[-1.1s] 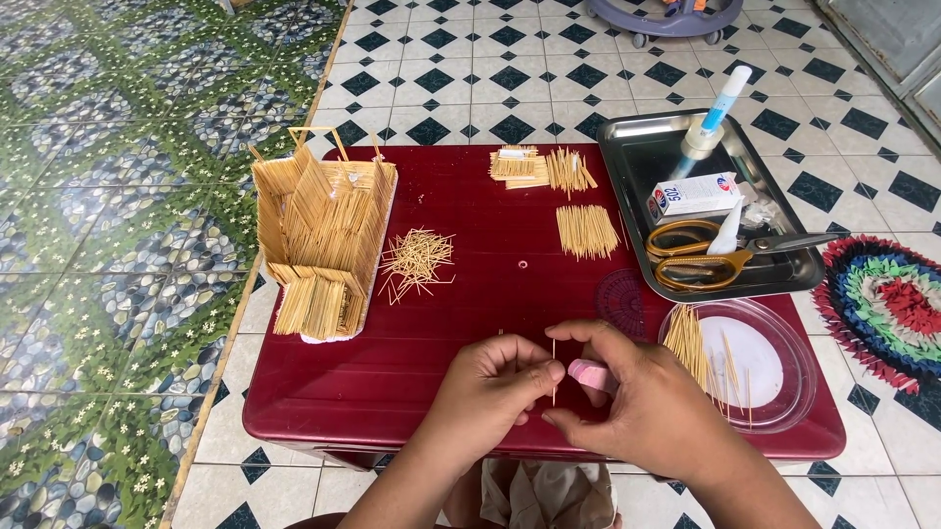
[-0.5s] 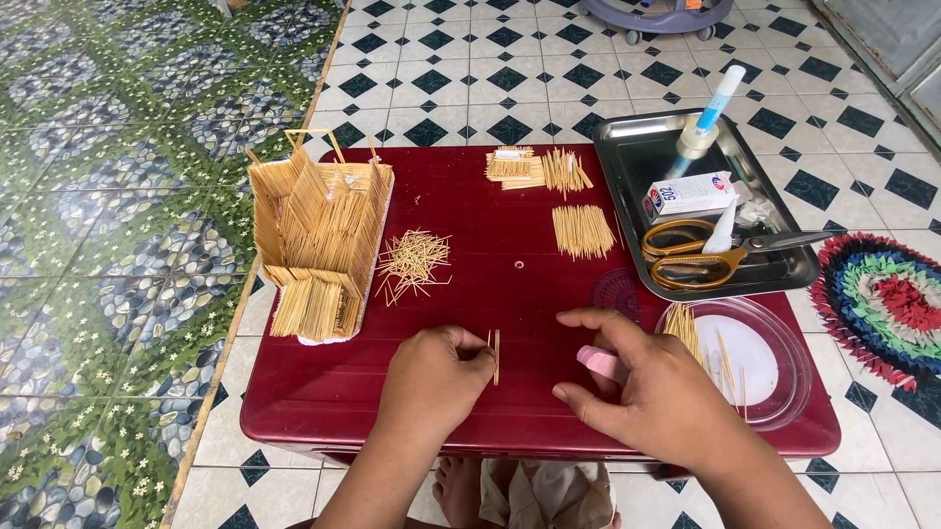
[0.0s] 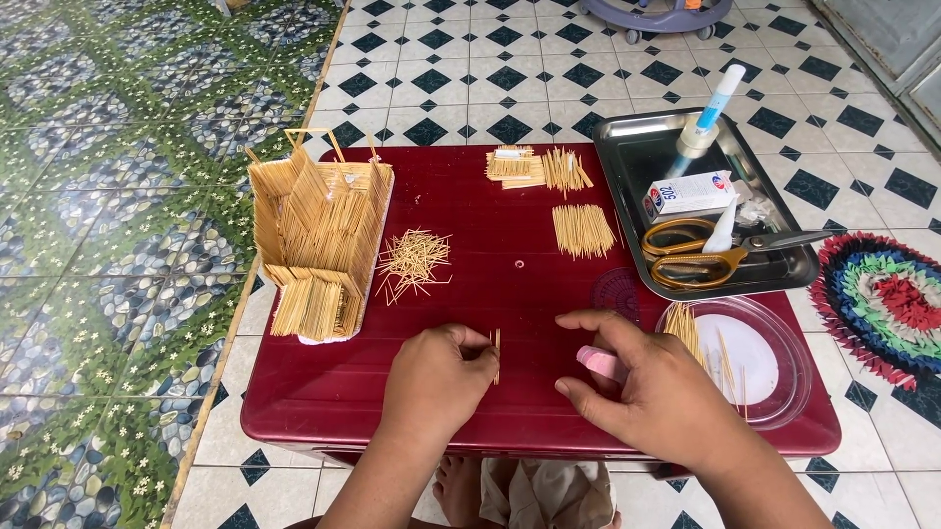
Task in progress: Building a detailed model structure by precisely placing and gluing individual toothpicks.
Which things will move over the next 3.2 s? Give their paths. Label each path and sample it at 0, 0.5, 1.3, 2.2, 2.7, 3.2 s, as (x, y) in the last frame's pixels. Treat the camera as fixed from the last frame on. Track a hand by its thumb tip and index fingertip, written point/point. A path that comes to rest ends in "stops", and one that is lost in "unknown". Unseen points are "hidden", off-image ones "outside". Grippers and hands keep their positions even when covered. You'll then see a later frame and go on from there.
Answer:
pink nail clipper: (598, 361) (663, 324) (717, 328) (591, 353) (589, 316) (594, 311)
left hand: (493, 353)/(499, 363) (496, 351)/(505, 347) (508, 347)/(517, 343) (552, 368)/(556, 360) (547, 368)/(549, 368) (544, 360)/(553, 371)
right hand: (563, 387)/(562, 321) (639, 340)/(642, 318) (697, 335)/(715, 357) (591, 337)/(571, 351) (588, 325)/(585, 352) (590, 316)/(596, 355)

